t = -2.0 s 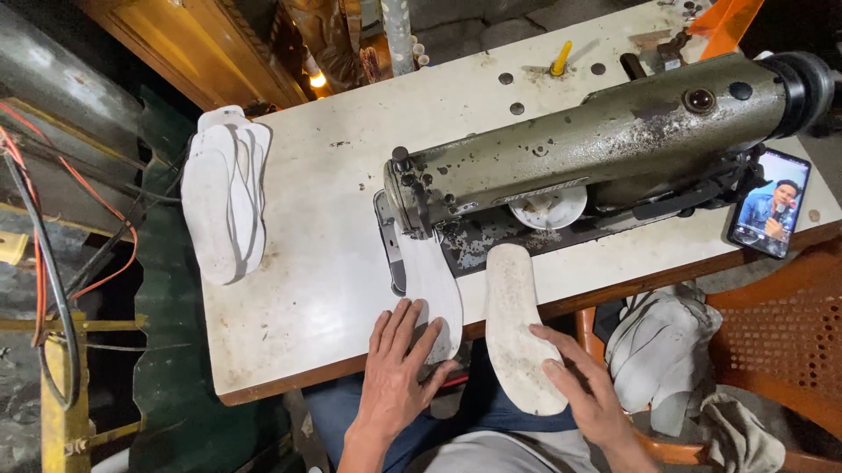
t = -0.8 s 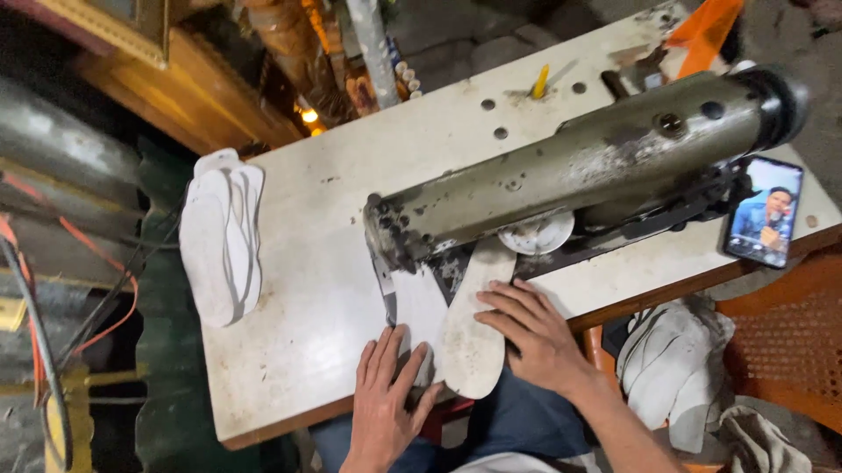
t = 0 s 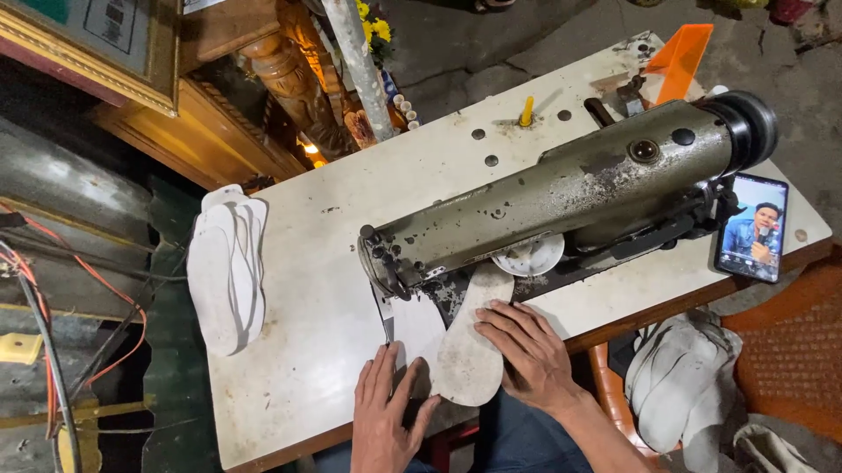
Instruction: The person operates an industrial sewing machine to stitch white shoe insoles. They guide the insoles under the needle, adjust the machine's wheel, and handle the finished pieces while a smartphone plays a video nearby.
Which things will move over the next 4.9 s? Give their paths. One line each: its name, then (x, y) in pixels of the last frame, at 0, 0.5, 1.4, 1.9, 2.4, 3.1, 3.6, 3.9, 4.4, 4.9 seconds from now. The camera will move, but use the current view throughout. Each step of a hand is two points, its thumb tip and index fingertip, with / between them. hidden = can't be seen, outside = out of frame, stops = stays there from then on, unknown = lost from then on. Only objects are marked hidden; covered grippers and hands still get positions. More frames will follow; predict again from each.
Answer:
white shoe insole: (416, 319) (415, 314) (413, 307) (414, 302) (413, 298) (409, 292) (405, 282) (402, 278) (398, 272) (395, 262)
speckled off-white shoe insole: (475, 336) (480, 337) (476, 346) (478, 347) (481, 348) (481, 352) (489, 353) (484, 400) (453, 404) (448, 391)
left hand: (437, 398)/(418, 359) (435, 389)/(419, 352) (429, 377)/(415, 342) (429, 367)/(414, 340) (425, 361)/(409, 335) (414, 350)/(400, 322) (406, 341)/(395, 314) (400, 337)/(394, 309) (398, 330)/(392, 301) (406, 324)/(391, 295)
right hand: (494, 353)/(476, 323) (487, 375)/(480, 330) (491, 340)/(480, 326) (491, 333)/(480, 326) (493, 334)/(482, 328) (495, 338)/(481, 329) (498, 339)/(485, 334) (469, 436)/(470, 381) (447, 422)/(441, 388) (445, 395)/(437, 376)

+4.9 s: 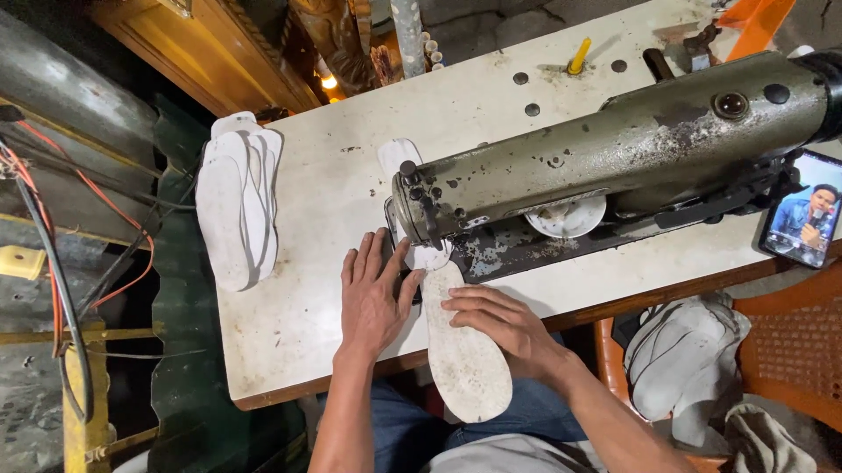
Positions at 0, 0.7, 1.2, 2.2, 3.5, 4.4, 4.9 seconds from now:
white shoe insole: (414, 208) (410, 200) (409, 189) (417, 159) (376, 174) (506, 154) (506, 154)
speckled off-white shoe insole: (462, 342) (454, 336) (453, 333) (448, 320) (451, 310) (443, 296) (445, 291)
left hand: (420, 273)/(407, 242) (419, 263)/(400, 233) (416, 255)/(397, 229) (403, 240)/(390, 214) (343, 224)/(333, 216) (423, 300)/(410, 268) (431, 318)/(431, 292)
right hand: (459, 345)/(452, 326) (458, 318)/(447, 314) (454, 320)/(440, 309) (457, 310)/(442, 301) (469, 319)/(436, 307) (440, 365)/(436, 304) (440, 368)/(435, 302)

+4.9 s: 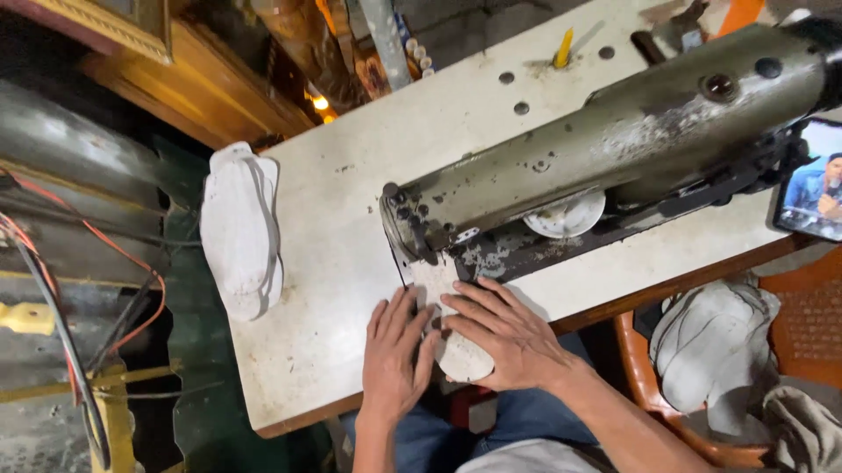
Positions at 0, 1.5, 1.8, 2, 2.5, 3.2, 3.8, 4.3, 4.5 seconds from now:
speckled off-white shoe insole: (447, 305) (472, 281) (421, 284) (424, 277) (393, 277) (424, 276) (424, 269) (437, 269) (445, 262)
right hand: (450, 383)/(438, 317) (497, 361)/(478, 334) (483, 357)/(472, 338) (484, 351)/(472, 337) (576, 382)/(581, 384) outside outside (535, 312)/(530, 294) (498, 299)/(489, 276)

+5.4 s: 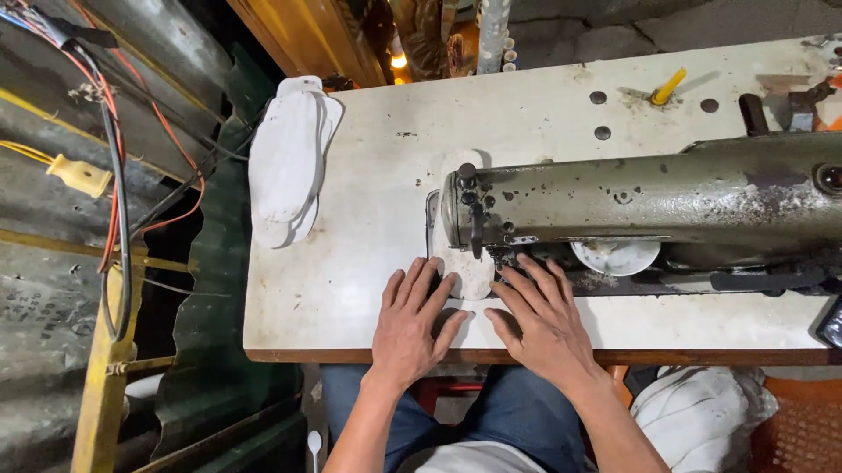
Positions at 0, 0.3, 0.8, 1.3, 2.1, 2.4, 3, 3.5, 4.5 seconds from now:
speckled off-white shoe insole: (464, 230) (465, 228) (463, 215) (463, 206) (465, 186) (465, 182) (445, 182) (403, 200) (395, 240)
left hand: (467, 313)/(454, 277) (443, 289)/(443, 264) (434, 213)/(445, 187) (445, 197)/(458, 159) (463, 175)/(458, 139) (462, 172)/(452, 135) (430, 177)/(425, 160) (391, 210)/(392, 212) (372, 239)/(374, 245)
right hand: (486, 312)/(492, 289) (479, 309)/(487, 286) (465, 313)/(473, 280) (468, 307)/(477, 275) (461, 313)/(471, 270) (460, 316)/(467, 271) (462, 319)/(471, 281) (471, 322)/(484, 288) (475, 323)/(484, 290)

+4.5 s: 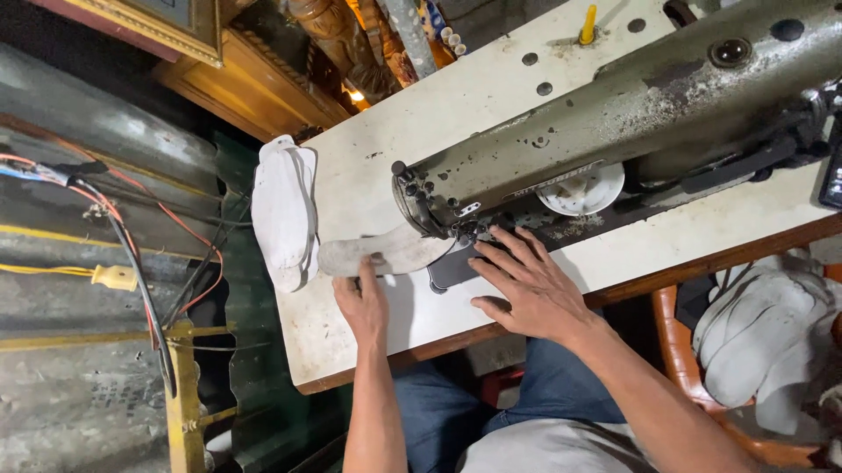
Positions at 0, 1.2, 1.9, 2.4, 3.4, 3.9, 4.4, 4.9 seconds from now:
speckled off-white shoe insole: (385, 252) (434, 295) (471, 317) (472, 302) (468, 291) (467, 287) (464, 286) (461, 276)
left hand: (364, 258)/(370, 263) (424, 336)/(413, 326) (505, 412)/(472, 345) (489, 377)/(472, 327) (484, 360)/(470, 321) (477, 365)/(461, 332) (449, 351)/(456, 330) (450, 343)/(454, 322)
right hand: (472, 302)/(474, 270) (475, 304)/(471, 261) (514, 285)/(472, 278) (514, 281)/(471, 265) (494, 302)/(468, 274) (493, 303)/(467, 274) (494, 295)/(468, 274) (486, 293)/(473, 283)

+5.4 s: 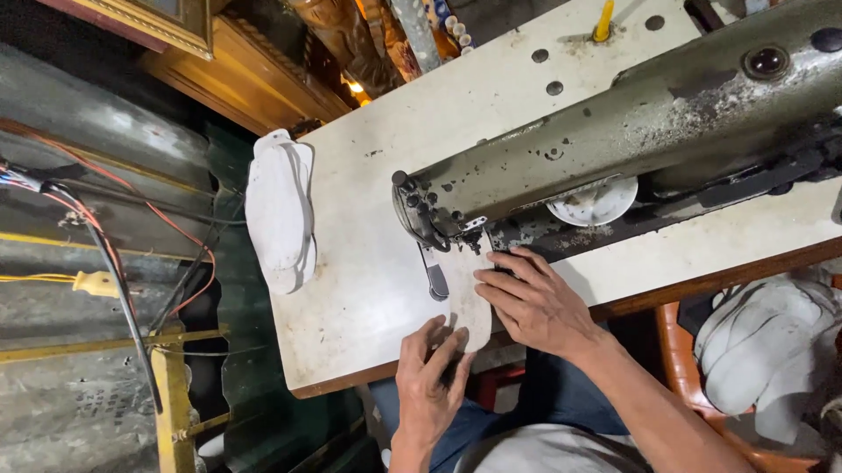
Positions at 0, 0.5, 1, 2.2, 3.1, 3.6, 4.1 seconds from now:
speckled off-white shoe insole: (464, 273) (467, 270) (467, 266) (461, 260) (460, 256) (458, 251) (455, 239)
left hand: (469, 351)/(462, 331) (482, 348)/(469, 325) (485, 339)/(468, 308) (481, 324)/(461, 288) (472, 314)/(458, 284) (470, 308)/(455, 281) (411, 263)/(412, 239)

